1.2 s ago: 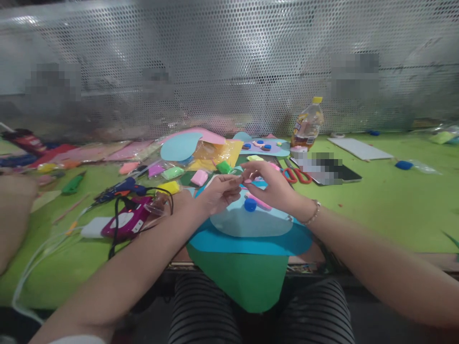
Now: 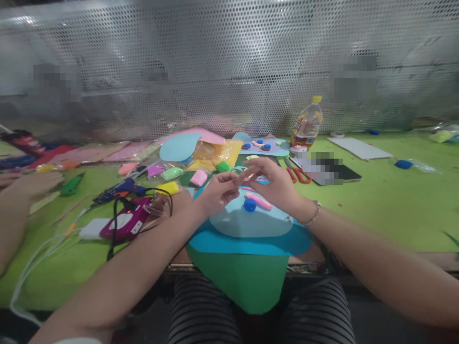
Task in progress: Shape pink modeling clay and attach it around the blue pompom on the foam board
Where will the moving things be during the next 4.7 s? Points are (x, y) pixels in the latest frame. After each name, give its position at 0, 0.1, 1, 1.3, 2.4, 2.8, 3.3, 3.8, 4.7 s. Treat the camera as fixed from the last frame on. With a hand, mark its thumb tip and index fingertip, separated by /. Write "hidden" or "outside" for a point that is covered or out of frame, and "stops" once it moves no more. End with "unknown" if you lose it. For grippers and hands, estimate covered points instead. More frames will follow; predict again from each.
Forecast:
small piece of pink clay: (241, 177) (241, 176) (239, 176) (238, 177) (240, 178) (241, 178) (241, 179) (243, 176) (249, 182)
left hand: (244, 181)/(239, 184) (245, 181)/(241, 183) (243, 179)/(239, 185) (237, 172)/(236, 185) (241, 179)/(234, 189) (246, 184)/(244, 184) (242, 182)/(239, 185) (238, 173)/(245, 182) (231, 183)/(227, 186)
right hand: (245, 182)/(243, 165) (245, 182)/(242, 167) (247, 183)/(238, 167) (249, 186)/(237, 169) (247, 186)/(235, 170) (246, 184)/(236, 168) (247, 181)/(239, 166) (249, 178)/(241, 165) (252, 184)/(249, 185)

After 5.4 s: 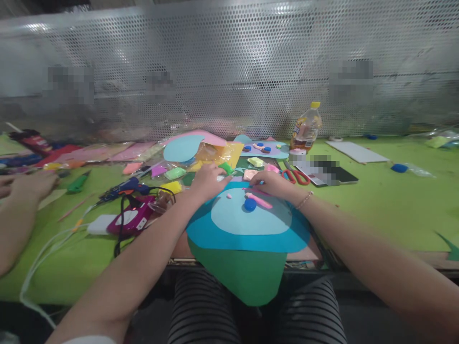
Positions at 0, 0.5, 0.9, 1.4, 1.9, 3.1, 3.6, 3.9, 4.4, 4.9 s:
small piece of pink clay: (249, 188) (249, 185) (249, 185) (249, 185) (249, 185) (249, 185) (249, 185) (249, 185) (248, 183) (240, 172)
white clay in a plastic wrapper: (222, 177) (226, 176) (235, 181) (237, 186) (228, 174) (220, 177) (220, 178) (220, 178) (220, 177) hidden
left hand: (231, 182)/(227, 179) (225, 185)/(224, 179) (242, 187)/(234, 184) (246, 193)/(240, 188) (235, 180)/(226, 179) (226, 181)/(219, 180) (226, 182)/(219, 180) (227, 182)/(220, 179) (225, 181)/(221, 175) (237, 177)/(237, 173)
right hand: (256, 187)/(251, 189) (255, 173)/(247, 174) (246, 178)/(238, 178) (246, 183)/(245, 186) (257, 166)/(257, 162) (250, 176)/(253, 175) (255, 174)/(252, 177) (251, 183)/(244, 183) (251, 185)/(240, 185) (249, 178)/(238, 174)

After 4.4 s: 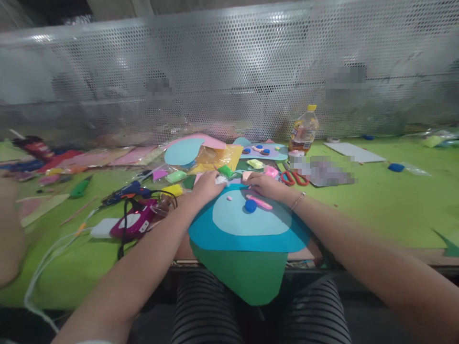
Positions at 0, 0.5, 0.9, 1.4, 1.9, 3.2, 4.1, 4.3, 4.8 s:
small piece of pink clay: (248, 184) (240, 174) (237, 175) (238, 176) (238, 177) (240, 177) (236, 180) (236, 180) (240, 180)
left hand: (225, 183)/(221, 178) (238, 179)/(237, 175) (244, 182)/(243, 184) (242, 179)/(242, 185) (245, 181)/(245, 185) (243, 184)/(241, 181) (243, 188)/(242, 185) (242, 188)/(242, 185) (242, 184)/(240, 181)
right hand: (251, 187)/(241, 187) (249, 180)/(238, 176) (244, 182)/(236, 182) (244, 182)/(235, 174) (245, 183)/(234, 175) (245, 182)/(235, 173) (245, 187)/(230, 180) (245, 186)/(231, 180) (254, 172)/(244, 166)

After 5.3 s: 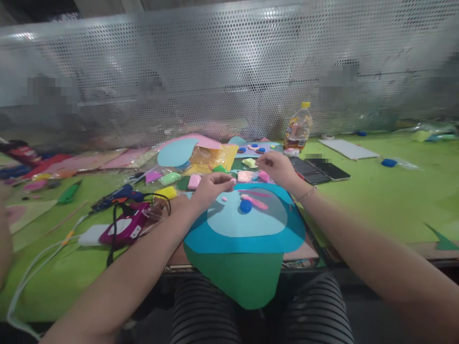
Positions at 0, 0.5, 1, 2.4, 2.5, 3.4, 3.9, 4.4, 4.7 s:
right hand: (259, 163)/(258, 165) (306, 160)/(303, 164) (303, 154)/(295, 152) (234, 184)/(240, 190) (235, 183)/(240, 189) (239, 181)/(237, 180) (238, 184)/(236, 182) (241, 185)/(239, 184) (238, 186)/(236, 184)

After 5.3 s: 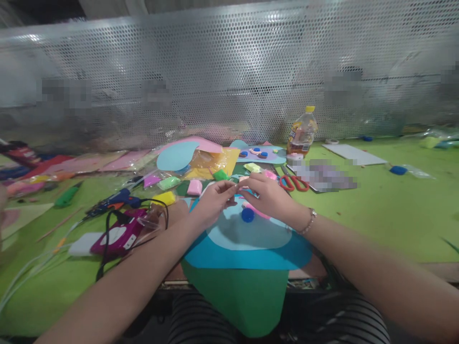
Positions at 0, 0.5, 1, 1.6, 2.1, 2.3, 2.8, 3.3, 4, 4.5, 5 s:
left hand: (241, 187)/(238, 189) (243, 189)/(241, 193) (238, 184)/(242, 191) (238, 186)/(239, 189) (233, 180)/(234, 181) (232, 180)/(233, 181) (231, 179)/(233, 181) (236, 184)/(236, 185) stops
right hand: (242, 191)/(238, 190) (243, 193)/(242, 195) (242, 191)/(240, 192) (242, 189)/(238, 187) (242, 191)/(232, 179) (242, 191)/(231, 179) (252, 178)/(239, 177) (242, 181)/(248, 183) (242, 186)/(245, 183) (244, 186)/(237, 183) (244, 187)/(236, 183)

